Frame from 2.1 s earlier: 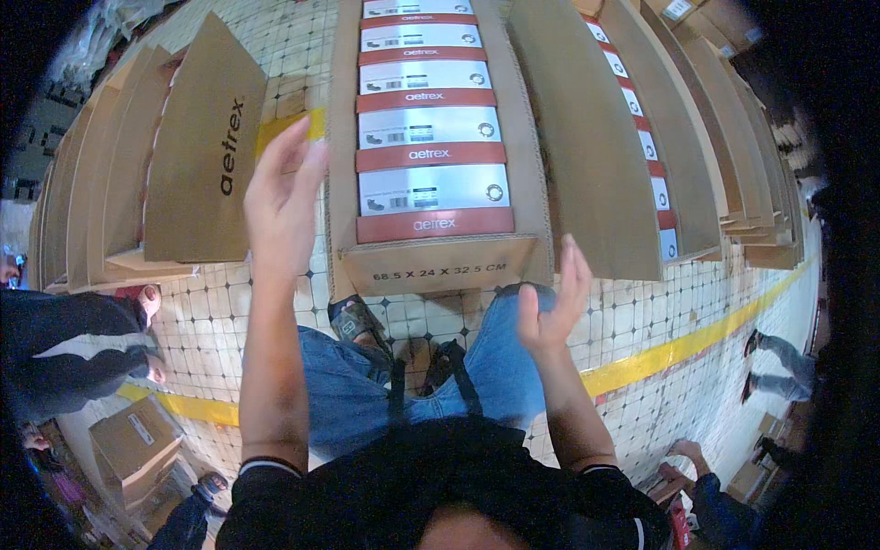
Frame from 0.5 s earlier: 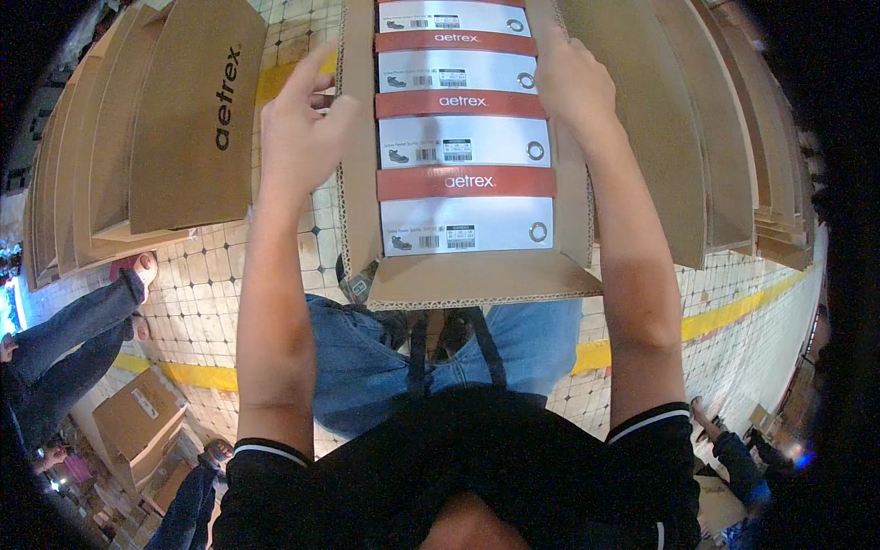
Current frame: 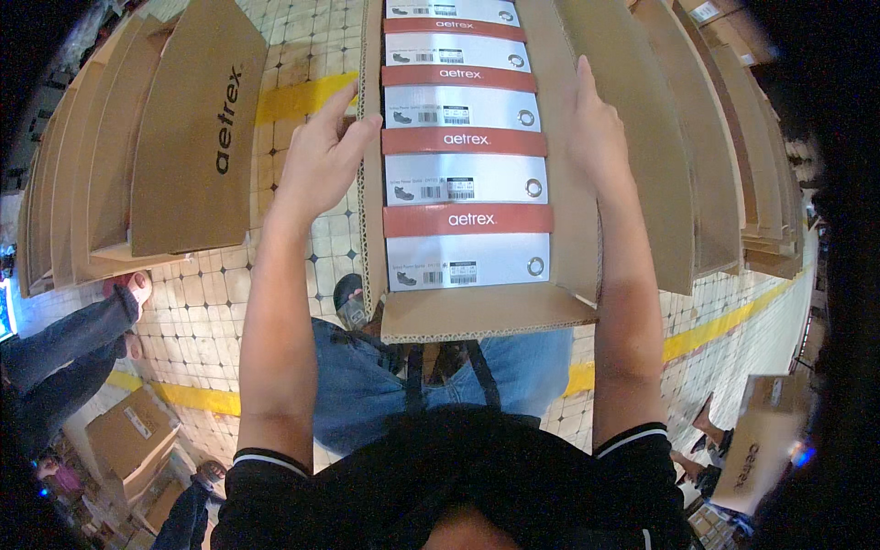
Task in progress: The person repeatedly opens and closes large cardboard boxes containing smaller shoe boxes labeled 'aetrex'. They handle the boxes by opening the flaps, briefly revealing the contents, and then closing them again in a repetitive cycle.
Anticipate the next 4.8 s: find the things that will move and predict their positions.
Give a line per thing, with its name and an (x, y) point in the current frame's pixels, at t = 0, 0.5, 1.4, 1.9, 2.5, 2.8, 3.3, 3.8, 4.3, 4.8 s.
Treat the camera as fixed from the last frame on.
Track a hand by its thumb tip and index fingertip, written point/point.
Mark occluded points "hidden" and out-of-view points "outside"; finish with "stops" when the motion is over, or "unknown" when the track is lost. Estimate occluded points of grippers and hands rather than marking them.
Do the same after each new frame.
aetrex cardboard carton of shoe boxes: (467, 172) (464, 162) (465, 132) (464, 128) (465, 125) (464, 124) (465, 120) (465, 115) stops
left hand: (373, 119)/(352, 91) (357, 123)/(343, 92) (360, 127)/(349, 95) (362, 128)/(348, 94) (363, 128)/(348, 92) (364, 128)/(348, 92) (361, 131)/(349, 90) stops

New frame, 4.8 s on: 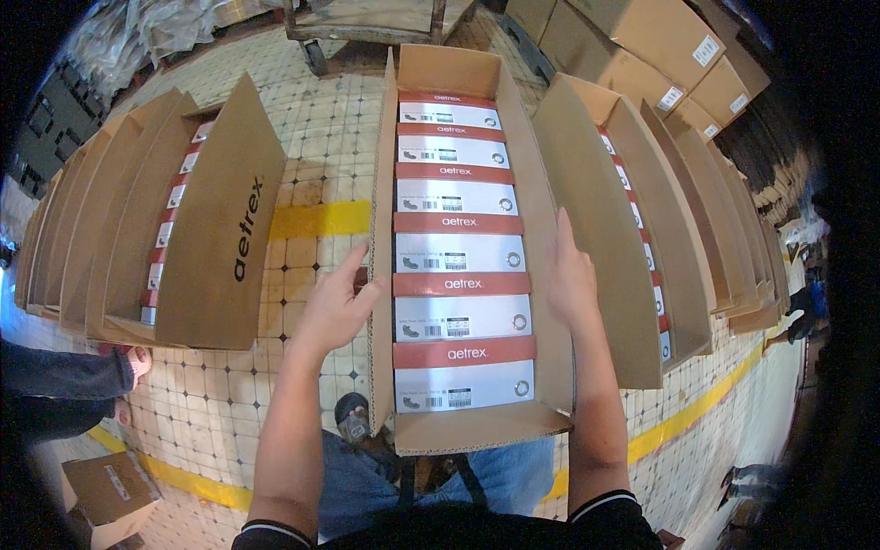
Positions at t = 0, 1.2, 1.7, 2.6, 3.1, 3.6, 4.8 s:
aetrex cardboard carton of shoe boxes: (461, 254) (292, 236) (271, 223) stops
aetrex cardboard carton of shoe boxes: (626, 231) (626, 231) (626, 231) (616, 225) (590, 157) (576, 134) (577, 171)
left hand: (378, 283)/(363, 242) (178, 215)/(182, 225) (450, 490)/(453, 487) (620, 378)/(598, 386) (642, 19)/(612, 13) outside (653, 54)/(626, 46)
right hand: (551, 250)/(567, 213) (345, 208)/(353, 224) (495, 505)/(492, 500) (683, 360)/(680, 361) (717, 86)/(715, 92) (712, 68)/(705, 72) (729, 122)/(718, 124)

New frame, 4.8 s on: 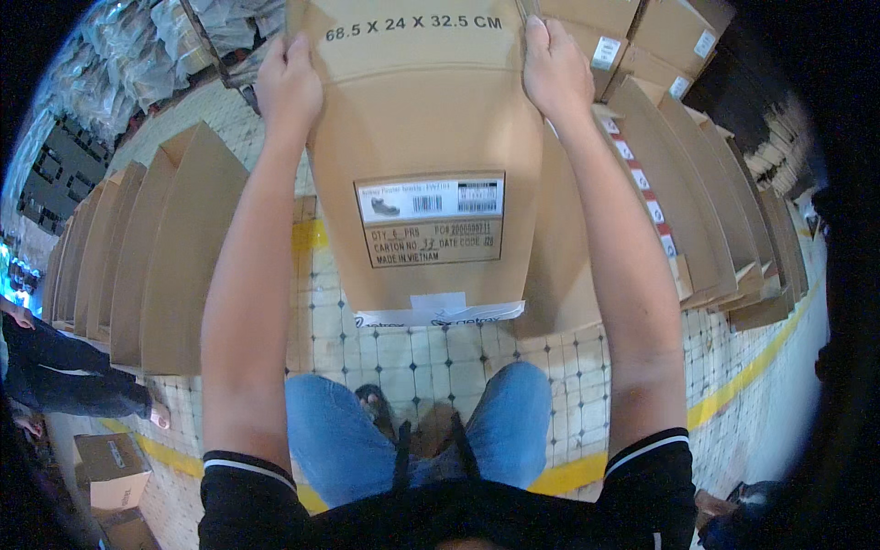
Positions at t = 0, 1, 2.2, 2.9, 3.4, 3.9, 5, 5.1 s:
aetrex cardboard carton of shoe boxes: (426, 165) (460, 309) (469, 301) (468, 297) (470, 278) (472, 266) (470, 257) (468, 256)
left hand: (298, 35)/(300, 41) (391, 268)/(376, 233) (391, 270)/(379, 234) (391, 272)/(380, 234) (401, 278)/(384, 229) (405, 269)/(380, 223) (394, 276)/(375, 224) (394, 276)/(374, 222)
right hand: (528, 20)/(538, 35) (491, 469)/(502, 450) (522, 235)/(529, 222) (527, 237)/(532, 228) (527, 241)/(533, 223) (527, 245)/(532, 227) (531, 249)/(536, 229) (533, 250)/(536, 230)

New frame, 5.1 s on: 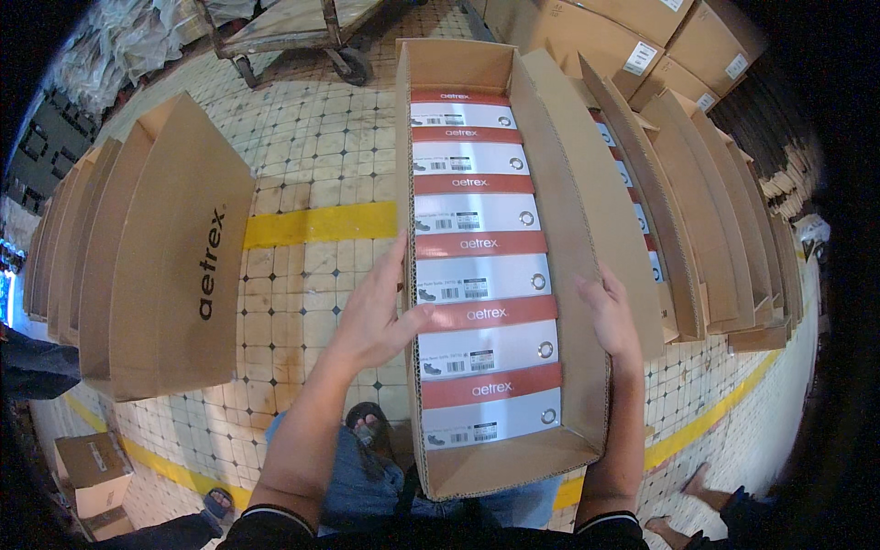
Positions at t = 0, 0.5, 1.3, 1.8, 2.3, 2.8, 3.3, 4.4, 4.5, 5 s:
aetrex cardboard carton of shoe boxes: (491, 268) (492, 268) (487, 262) (349, 241) (221, 266) stops
aetrex cardboard carton of shoe boxes: (626, 206) (626, 206) (626, 206) (626, 206) (626, 206) (629, 182) (606, 197) (487, 274) (481, 267) (492, 310)
left hand: (424, 309)/(398, 233) (426, 312)/(400, 237) (425, 304)/(408, 280) (208, 220)/(217, 218) (263, 467)/(275, 460) (646, 270)/(603, 242) (574, 237)/(557, 248) (379, 271)/(368, 279) (393, 275)/(380, 270) (391, 328)/(386, 299)
right hand: (582, 281)/(582, 254) (584, 285)/(585, 255) (567, 282)/(571, 280) (410, 193)/(422, 212) (361, 505)/(367, 495) (676, 285)/(688, 260) (660, 254)/(667, 264) (588, 279)/(599, 252) (572, 287)/(577, 258) (504, 455)/(514, 424)

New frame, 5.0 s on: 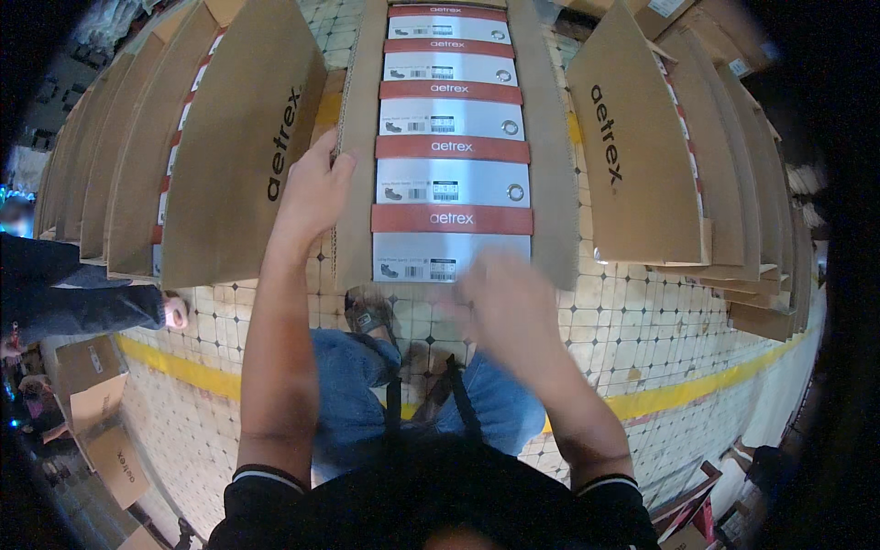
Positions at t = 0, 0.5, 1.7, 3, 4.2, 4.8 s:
aetrex cardboard carton of shoe boxes: (451, 151) (443, 130) (431, 80) (459, 66) outside (448, 80)
left hand: (345, 154)/(348, 135) (367, 151)/(354, 123) (357, 120)/(357, 98) (344, 0)/outside outside (242, 93)/(303, 98)
right hand: (451, 313)/(466, 279) (432, 40)/(433, 52) outside outside unknown

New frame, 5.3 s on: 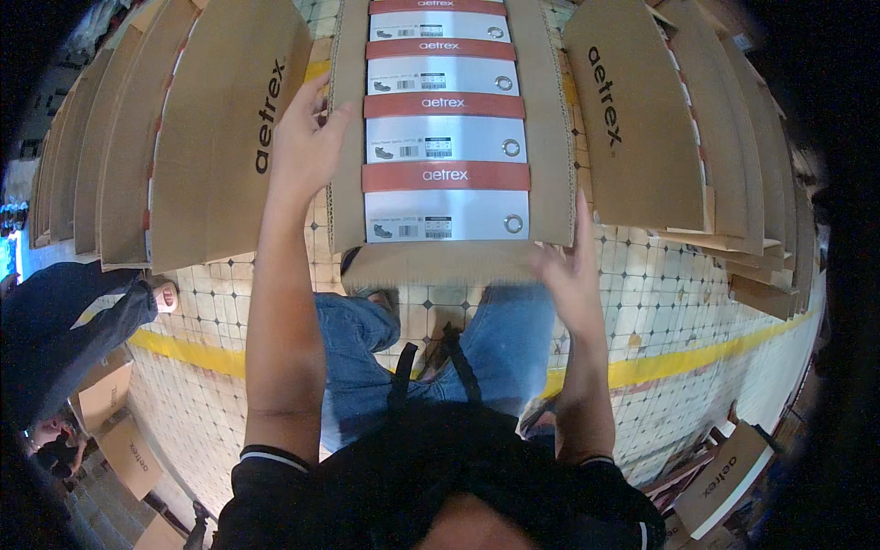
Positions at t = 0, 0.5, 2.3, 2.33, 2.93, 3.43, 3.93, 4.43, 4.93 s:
aetrex cardboard carton of shoe boxes: (447, 131) (441, 157) (429, 92) (429, 92) (431, 80) (433, 68) (430, 68) (431, 64) (434, 47)
left hand: (346, 107)/(328, 81) (337, 109)/(326, 77) (342, 120)/(335, 90) (342, 120)/(336, 91) (348, 123)/(339, 90) (350, 128)/(339, 91) (354, 133)/(339, 94) (359, 131)/(342, 98) (366, 115)/(349, 122)
right hand: (528, 254)/(569, 193) (512, 315)/(551, 250) (574, 186)/(587, 159) (565, 175)/(580, 149) (555, 150)/(556, 133) (556, 154)/(557, 133) (554, 156)/(557, 136) (553, 161)/(557, 141) (546, 172)/(549, 157)

